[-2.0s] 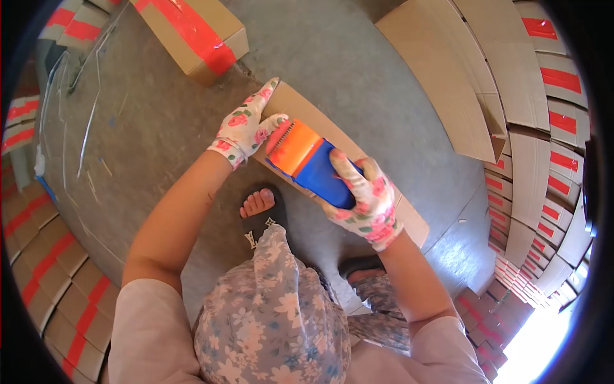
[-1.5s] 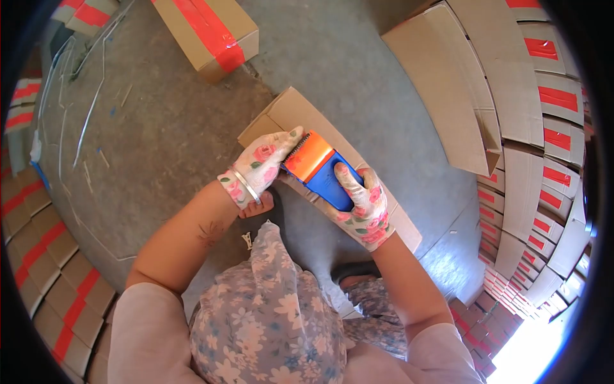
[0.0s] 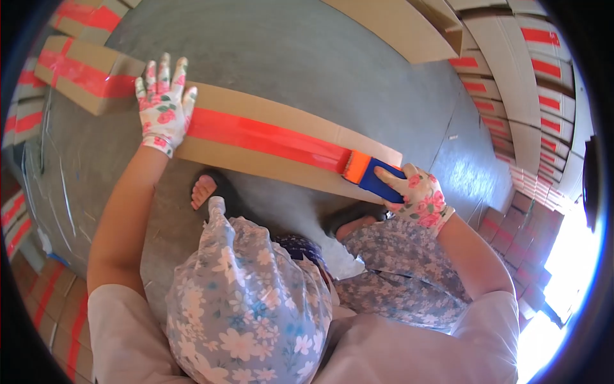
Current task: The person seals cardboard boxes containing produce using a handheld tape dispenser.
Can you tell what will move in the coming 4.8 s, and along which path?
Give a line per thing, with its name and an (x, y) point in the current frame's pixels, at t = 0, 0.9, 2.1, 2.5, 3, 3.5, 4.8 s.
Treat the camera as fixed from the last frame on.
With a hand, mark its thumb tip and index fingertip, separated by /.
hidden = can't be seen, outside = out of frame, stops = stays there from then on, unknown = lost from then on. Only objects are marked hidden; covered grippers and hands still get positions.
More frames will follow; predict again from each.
blue and orange tape dispenser: (374, 175) (398, 180) (503, 237) (396, 244) (391, 202) (386, 190) (374, 190)
long cardboard box: (273, 139) (343, 161) (386, 140) (371, 165) (369, 165) (355, 157) (378, 109)
left hand: (196, 93)/(192, 61) (325, 145)/(346, 116) (346, 160)/(372, 110) (344, 188)/(361, 163) (392, 133)/(379, 129) (350, 109)/(351, 98) (367, 88)/(357, 68)
right hand: (389, 199)/(375, 168) (407, 198)/(399, 176) (496, 252)/(518, 231) (386, 263)/(416, 246) (378, 229)/(405, 207) (374, 212)/(398, 190) (362, 202)/(383, 183)

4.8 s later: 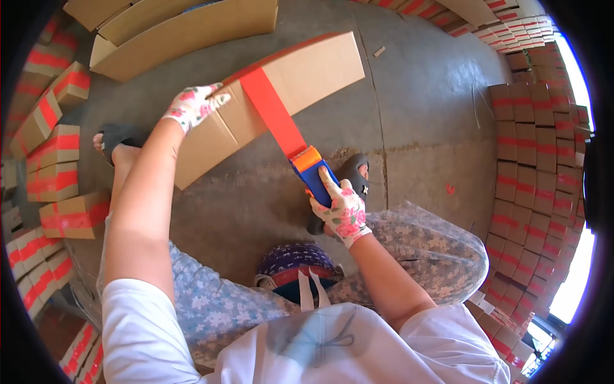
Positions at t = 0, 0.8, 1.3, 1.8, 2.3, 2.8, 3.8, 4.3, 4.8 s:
blue and orange tape dispenser: (316, 176) (409, 125) (367, 71) (468, 112) (445, 110) (446, 133) (363, 136) (370, 104) (293, 101)
long cardboard box: (267, 101) (274, 122) (277, 121) (394, 105) (471, 104) stops
long cardboard box: (182, 36) (182, 36) (182, 36) (182, 36) outside (328, 106) (322, 121) (309, 124) (305, 120)
left hand: (229, 98)/(219, 87) (255, 174)/(255, 139) (171, 165)/(165, 170) (353, 87)/(337, 70) (233, 20)/(222, 17) (346, 122)/(339, 118) (291, 75)/(301, 50) (256, 120)/(265, 90) (222, 93)/(217, 76)
right hand: (313, 196)/(319, 162) (417, 118)/(405, 108) (382, 64)/(375, 55) (474, 116)/(470, 113) (462, 119)/(457, 103) (450, 147)/(456, 118) (379, 133)/(361, 122) (385, 139)/(381, 95) (316, 124)/(295, 84)

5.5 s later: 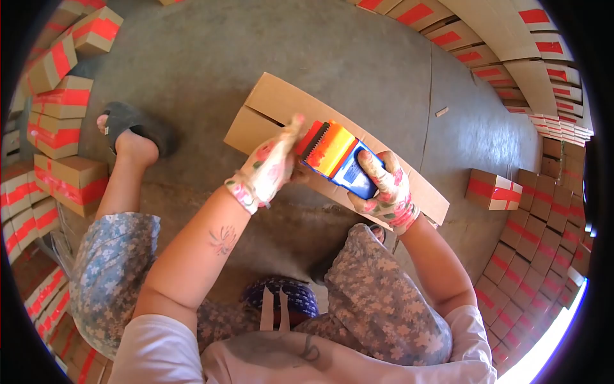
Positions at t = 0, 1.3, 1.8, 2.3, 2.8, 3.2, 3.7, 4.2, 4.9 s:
blue and orange tape dispenser: (341, 159) (329, 152) (336, 165) (450, 238) (451, 242) (437, 219) (404, 212) (461, 229) (442, 252)
long cardboard box: (336, 154) (336, 154) (348, 173) (335, 168) (342, 171) (347, 169) (307, 157) (319, 147) (380, 190)
left hand: (296, 120)/(308, 134) (324, 88)/(314, 72) (432, 170)/(399, 169) (396, 169)/(386, 147) (384, 166)/(387, 148) (376, 161)/(386, 142) (269, 124)/(254, 83) (263, 110)/(243, 76) (360, 216)/(372, 184)
right hand: (355, 191)/(355, 154) (341, 188)/(334, 144) (341, 192)/(334, 150) (450, 255)/(456, 236) (453, 252)/(457, 236) (442, 231)/(437, 212) (410, 216)/(406, 208) (454, 240)/(465, 231) (435, 272)/(457, 248)

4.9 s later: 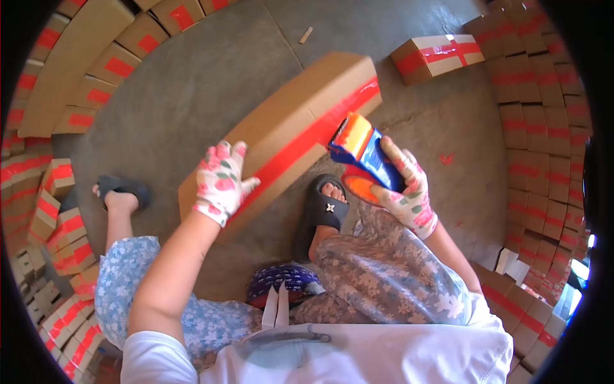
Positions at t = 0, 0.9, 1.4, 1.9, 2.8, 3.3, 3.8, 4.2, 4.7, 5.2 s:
blue and orange tape dispenser: (365, 158) (354, 204) (258, 99) (311, 164) (381, 35) (442, 134) (427, 123) outside outside (368, 20)
long cardboard box: (283, 139) (313, 171) (264, 124) (241, 90) (273, 104) (347, 125) (474, 124) stops
left hand: (253, 181)/(239, 146) (290, 133)/(287, 138) (267, 175)/(248, 126) (199, 83)/(199, 82) (205, 202)/(167, 177) (243, 121)/(211, 104) unknown
right hand: (376, 189)/(384, 140) (356, 234)/(362, 198) (264, 130)/(267, 88) (318, 192)/(323, 154) (400, 39)/(390, 30) (459, 139)/(455, 127) (455, 140)/(449, 120) outside outside (469, 68)/outside

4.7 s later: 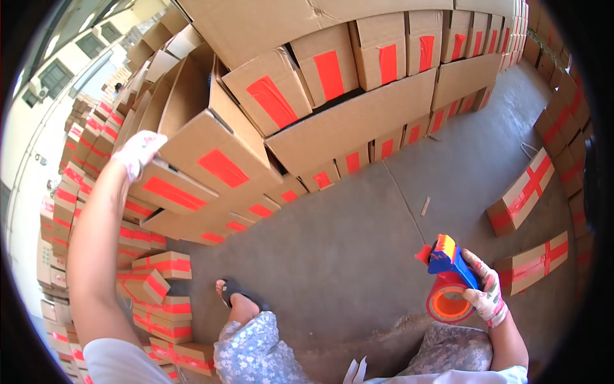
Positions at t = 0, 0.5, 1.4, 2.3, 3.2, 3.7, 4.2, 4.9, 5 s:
blue and orange tape dispenser: (451, 278) (458, 317) (455, 364) (434, 279) (507, 272) (511, 289) (483, 305) (469, 338) (470, 345)
long cardboard box: (206, 130) (248, 245) (346, 303) (337, 293) (406, 303) (420, 324) (428, 317) stops
long cardboard box: (158, 168) (157, 247) (293, 320) (290, 313) (290, 288) stops
green gourd in blue net: hidden (232, 178) (327, 281) (332, 260) (422, 296) (445, 320) (445, 319) (442, 320) (440, 326)
green gourd in blue net: hidden hidden (311, 267) (316, 241) (437, 271) (463, 308) (462, 306) stops
green gourd in blue net: hidden hidden (350, 335) (353, 326) (367, 337) (391, 316) (399, 314) stops
left hand: (168, 145)/(166, 155) (222, 337)/(211, 346) (336, 335)/(309, 324) (315, 309)/(302, 309) (384, 356)/(387, 350) (330, 319)/(318, 316) (360, 340)/(351, 337) (429, 315)/(419, 309) (428, 324)/(414, 315)
right hand: (466, 293)/(464, 252) (476, 339)/(474, 285) (466, 380)/(477, 337) (443, 287)/(445, 257) (511, 284)/(522, 258) (508, 307)/(521, 280) (495, 316)/(492, 296) (477, 351)/(474, 326) (480, 355)/(473, 331)

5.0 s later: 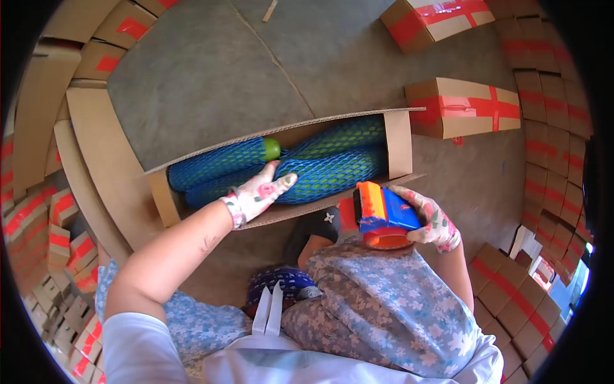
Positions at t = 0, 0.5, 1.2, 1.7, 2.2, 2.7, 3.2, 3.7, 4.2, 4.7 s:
blue and orange tape dispenser: (386, 215) (393, 210) (378, 205) (407, 219) (426, 154) (442, 158) (443, 153) (439, 155) (441, 152) (445, 153)
green gourd in blue net: (326, 177) (320, 175) (344, 169) (332, 180) (332, 180) (332, 180) (332, 180) (332, 180) (338, 181) (329, 176)
green gourd in blue net: (338, 137) (347, 132) (344, 133) (344, 133) (344, 133) (349, 150) (349, 138) (344, 137) (323, 145) (332, 133)
left hand: (295, 174)/(282, 161) (314, 156)/(307, 130) (326, 177)/(341, 151) (202, 200)/(202, 188) (305, 173)/(292, 159) (315, 161)/(304, 153) (315, 166)/(304, 143) (320, 165)/(303, 136) (313, 149)/(298, 138) (294, 155)/(307, 128)
right hand: (408, 241)/(387, 189) (413, 240)/(397, 186) (399, 231)/(395, 179) (427, 249)/(416, 183) (452, 188)/(441, 126) (470, 201)/(451, 141) (467, 178)/(455, 138) (464, 182)/(450, 133) (466, 184)/(454, 131) (471, 185)/(458, 131)

